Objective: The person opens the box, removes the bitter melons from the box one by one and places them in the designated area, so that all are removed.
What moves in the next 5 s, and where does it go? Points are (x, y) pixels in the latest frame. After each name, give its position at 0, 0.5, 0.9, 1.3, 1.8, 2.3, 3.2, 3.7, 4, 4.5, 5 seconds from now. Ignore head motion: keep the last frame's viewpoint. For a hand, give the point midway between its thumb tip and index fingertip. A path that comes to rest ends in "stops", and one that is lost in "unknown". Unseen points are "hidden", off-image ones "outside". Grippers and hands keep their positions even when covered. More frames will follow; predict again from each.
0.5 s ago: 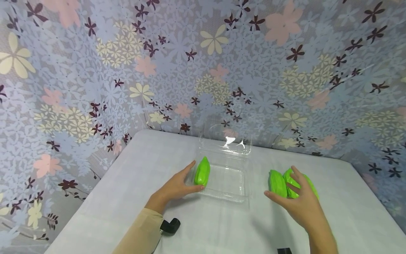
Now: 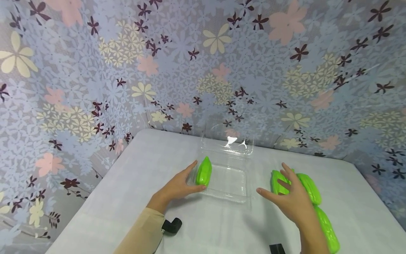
right hand: (275, 174) (262, 169) (252, 167) (244, 166) (235, 165) (228, 167) (214, 169) (210, 170) stops

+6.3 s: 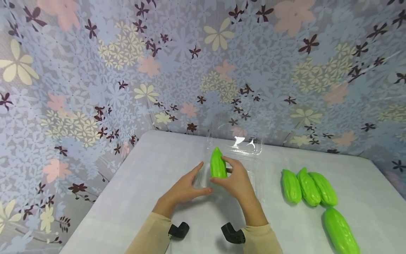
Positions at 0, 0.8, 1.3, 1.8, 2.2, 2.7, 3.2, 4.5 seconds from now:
green bitter melon: (218, 165) (235, 169) (247, 174) (258, 182) (270, 193) (283, 210) (301, 225) (319, 231)
right hand: (221, 166) (239, 170) (250, 174) (261, 183) (271, 192) (285, 209) (301, 223) (320, 236)

